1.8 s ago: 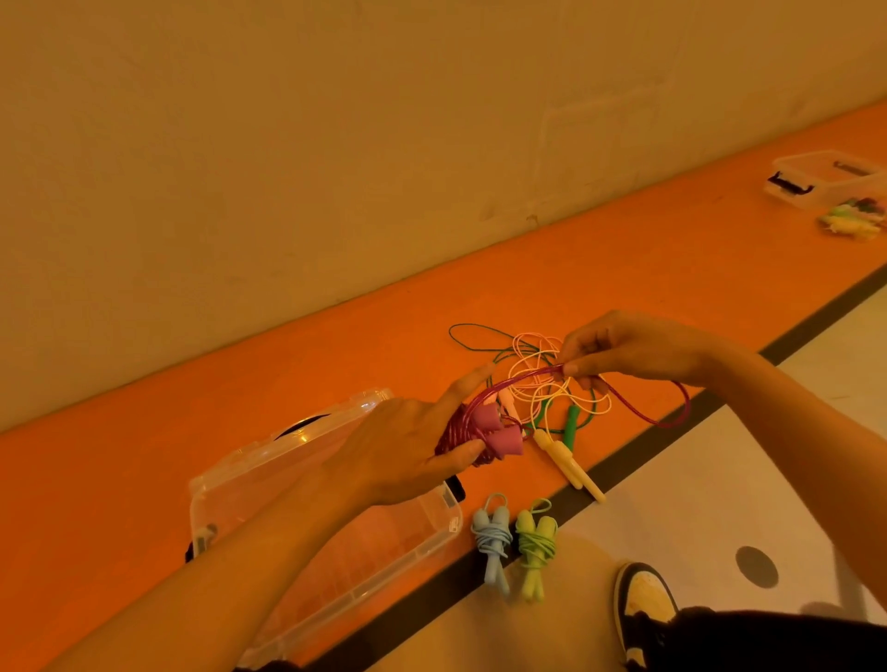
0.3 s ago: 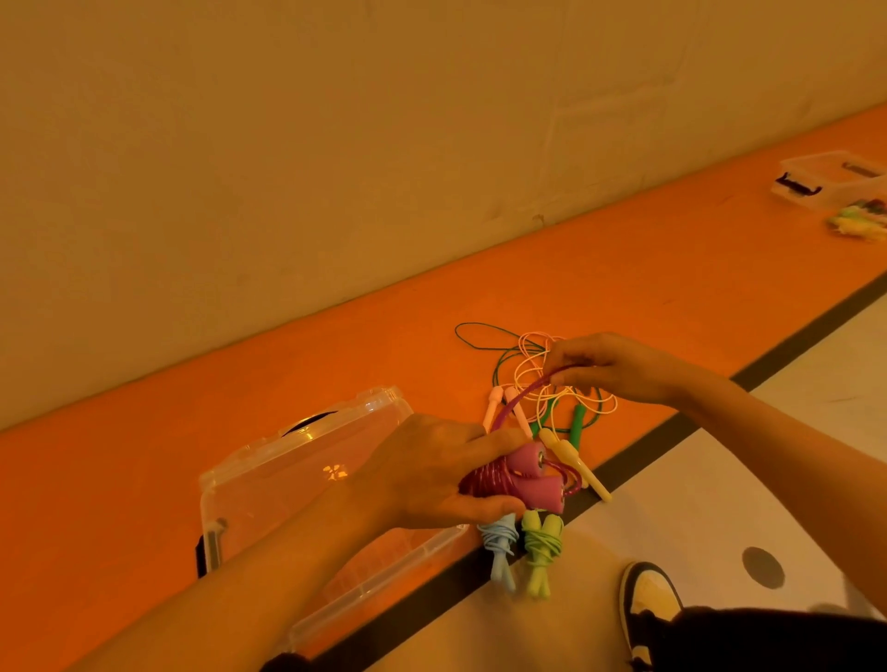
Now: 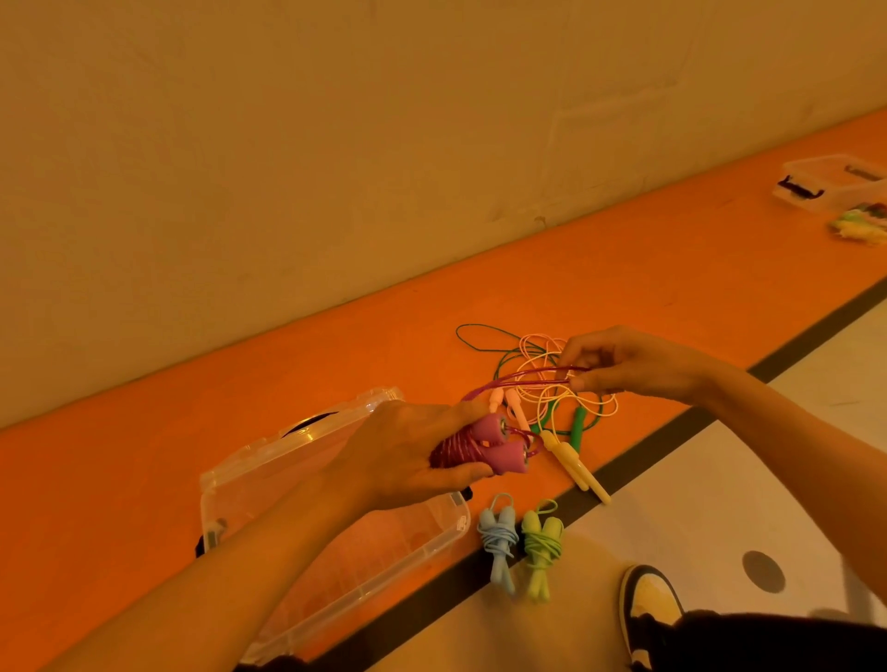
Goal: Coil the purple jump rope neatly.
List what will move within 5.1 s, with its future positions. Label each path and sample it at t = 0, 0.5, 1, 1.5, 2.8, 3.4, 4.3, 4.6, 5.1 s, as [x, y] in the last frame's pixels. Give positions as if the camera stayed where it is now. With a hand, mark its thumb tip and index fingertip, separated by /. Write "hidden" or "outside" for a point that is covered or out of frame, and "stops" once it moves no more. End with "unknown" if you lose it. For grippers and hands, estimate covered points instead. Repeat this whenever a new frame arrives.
purple jump rope: [484, 445] [488, 447] [493, 445] [453, 380] [499, 415] [525, 436] [488, 415] [482, 416] [481, 409]
left hand: [489, 461]/[495, 397] [497, 465]/[499, 405] [500, 459]/[501, 401] [462, 378]/[456, 358] [511, 430]/[490, 397] [539, 457]/[541, 364] [489, 425]/[503, 356] [482, 421]/[492, 355] [482, 413]/[489, 349]
right hand: [570, 382]/[556, 379] [562, 377]/[538, 374] [545, 389]/[527, 389] [502, 441]/[483, 439] [525, 379]/[530, 383] [518, 365]/[529, 380] [525, 375]/[525, 359] [516, 376]/[529, 374] [517, 370]/[505, 345]

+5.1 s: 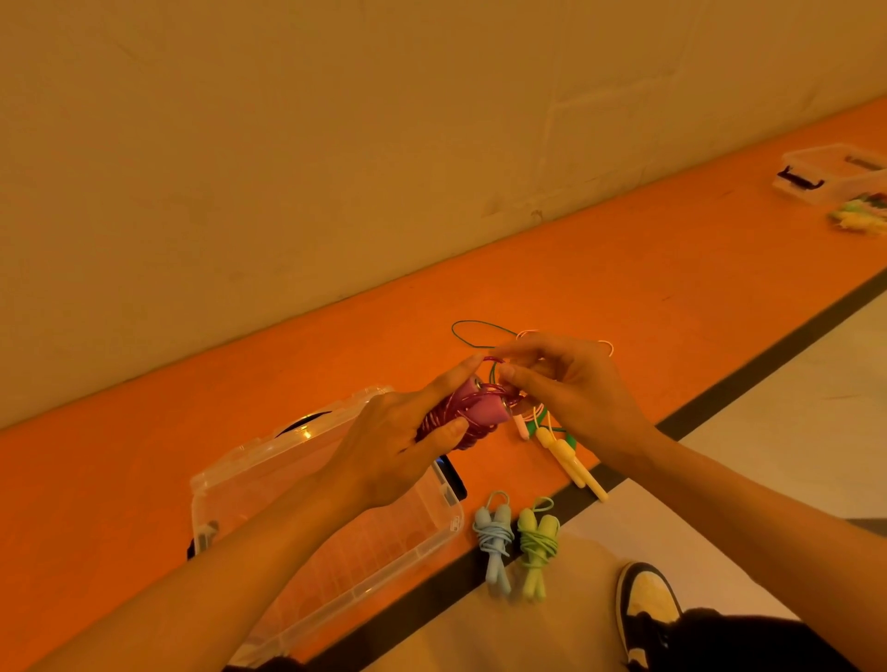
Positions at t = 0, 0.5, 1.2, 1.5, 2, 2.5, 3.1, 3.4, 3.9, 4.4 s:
purple jump rope: [467, 412] [466, 411] [460, 411] [451, 398] [455, 402] [460, 398] [460, 399] [461, 392] [461, 405] [477, 427]
left hand: [467, 416]/[475, 349] [465, 418]/[478, 350] [460, 416]/[472, 349] [450, 407]/[456, 340] [455, 405]/[465, 342] [458, 401]/[469, 344] [462, 403]/[469, 343] [464, 398]/[464, 335] [462, 406]/[473, 349] [483, 427]/[494, 376]
right hand: [505, 370]/[492, 344] [518, 364]/[498, 365] [506, 385]/[495, 381] [498, 388]/[471, 366] [508, 381]/[500, 370] [510, 370]/[496, 369] [511, 377]/[501, 370] [507, 375]/[502, 365] [510, 387]/[499, 329] [520, 369]/[504, 365]

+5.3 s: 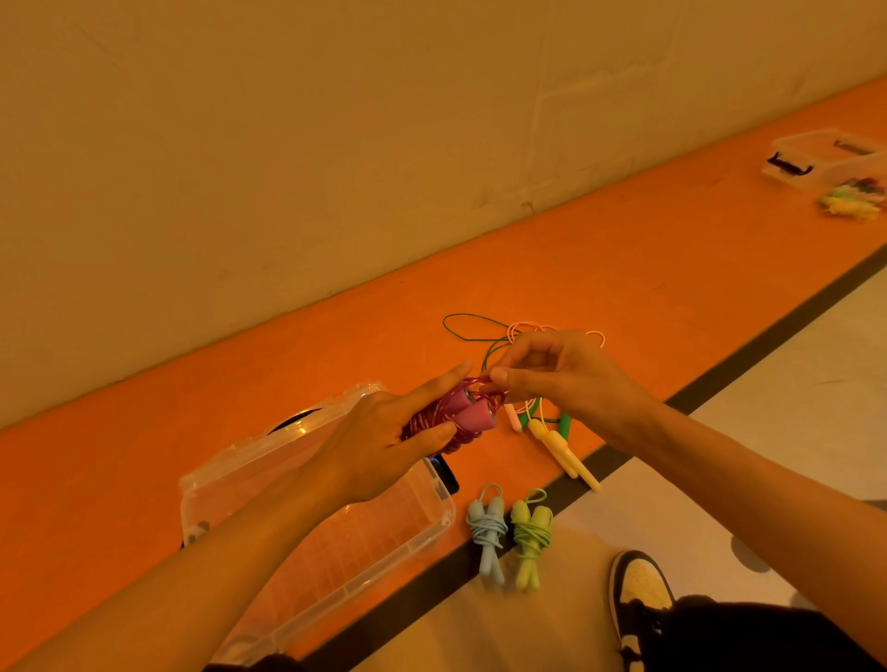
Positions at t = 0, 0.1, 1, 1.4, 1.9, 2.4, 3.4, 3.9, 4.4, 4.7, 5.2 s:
purple jump rope: [455, 413] [455, 413] [452, 407] [442, 399] [442, 395] [445, 404] [453, 418] [457, 420] [457, 411] stops
left hand: [456, 422]/[464, 357] [456, 423]/[464, 357] [455, 414]/[453, 342] [444, 409]/[443, 336] [443, 403]/[443, 331] [446, 412]/[453, 342] [457, 411]/[465, 350] stops
right hand: [494, 377]/[493, 376] [494, 380]/[495, 376] [488, 385]/[490, 382] [486, 390]/[482, 388] [493, 390]/[487, 376] [488, 383]/[485, 391] [500, 400]/[496, 405] [499, 393]/[500, 379] [506, 386]/[506, 376] [504, 392]/[506, 385] [498, 388]/[496, 392]

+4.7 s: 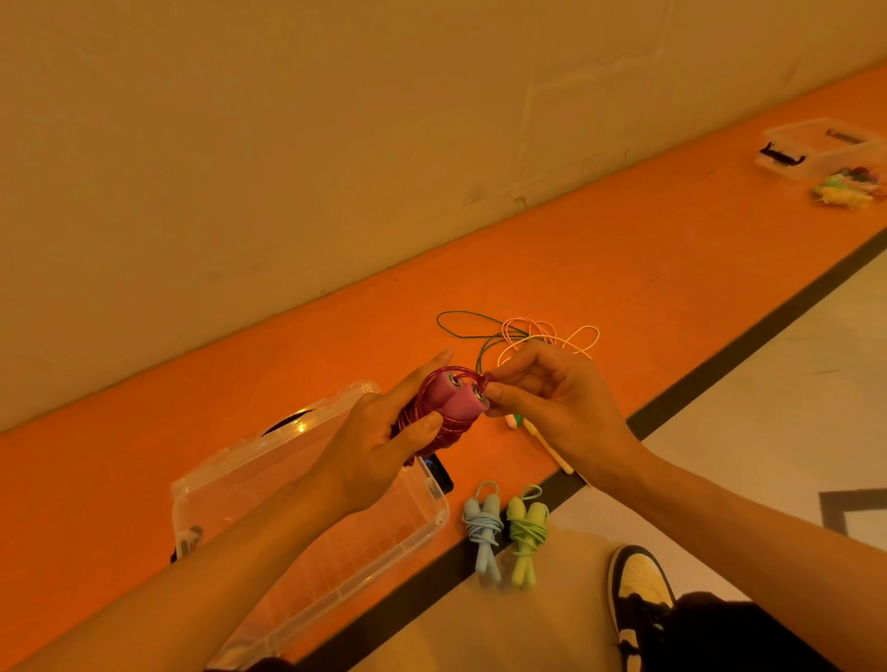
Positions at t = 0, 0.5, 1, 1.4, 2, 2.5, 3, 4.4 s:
purple jump rope: [442, 410] [444, 413] [447, 399] [444, 397] [447, 391] [461, 379] [468, 385] [594, 535]
left hand: [444, 412]/[448, 350] [444, 416]/[450, 353] [444, 399]/[461, 352] [449, 392]/[456, 339] [450, 382]/[460, 331] [460, 392]/[466, 321] [479, 407]/[461, 342] [603, 539]/[582, 496]
right hand: [490, 391]/[493, 384] [485, 387]/[483, 391] [497, 380]/[493, 380] [491, 379]/[496, 377] [499, 366]/[500, 372] [524, 335]/[518, 343] [506, 349]/[500, 339] [592, 533]/[606, 490]

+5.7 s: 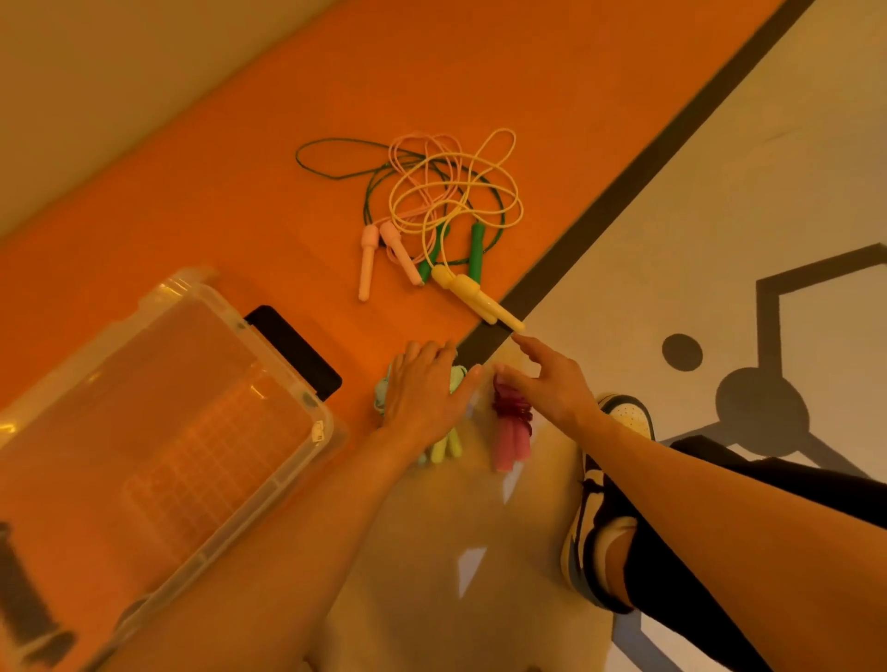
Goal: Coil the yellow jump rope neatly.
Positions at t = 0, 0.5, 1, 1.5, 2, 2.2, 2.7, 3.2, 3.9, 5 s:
yellow jump rope: [460, 247] [460, 247] [460, 247] [460, 247] [470, 254] [471, 255] [459, 232] [299, 173] hidden hidden
left hand: [477, 363]/[447, 345] [433, 313]/[402, 291] [447, 261]/[422, 253] [449, 276]/[439, 258] [469, 280]/[451, 267] [470, 283]/[452, 269] [469, 267]/[451, 234] [399, 212]/[357, 149] outside [213, 306]/[153, 128]
right hand: [498, 364]/[513, 333] [486, 321]/[500, 278] [474, 281]/[486, 254] [464, 286]/[472, 276] [477, 273]/[483, 261] [481, 271]/[485, 261] [477, 252]/[483, 239] [400, 173]/[407, 158] outside outside/[127, 115]

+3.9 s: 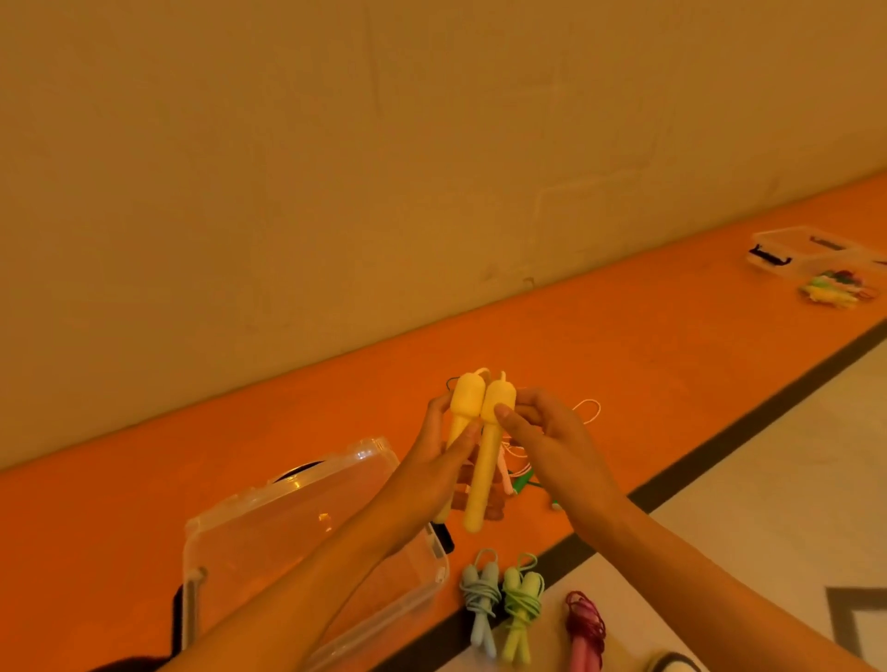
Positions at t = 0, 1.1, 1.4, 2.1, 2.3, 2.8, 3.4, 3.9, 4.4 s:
yellow jump rope: [480, 427] [503, 433] [486, 409] [455, 370] [471, 381] [491, 402] [497, 419] [488, 404] [442, 355]
left hand: [487, 423]/[475, 385] [508, 466]/[512, 413] [469, 442]/[471, 382] [456, 403]/[440, 356] [477, 412]/[461, 362] [507, 436]/[477, 395] [507, 454]/[485, 386] [491, 434]/[474, 366] [450, 373]/[430, 344]
right hand: [498, 402]/[492, 391] [502, 411]/[503, 407] [529, 380]/[534, 405] [545, 260]/[556, 275] [498, 352]/[486, 350] [496, 384]/[494, 381] [502, 401]/[498, 394] [533, 388]/[526, 406] [549, 406]/[542, 426]

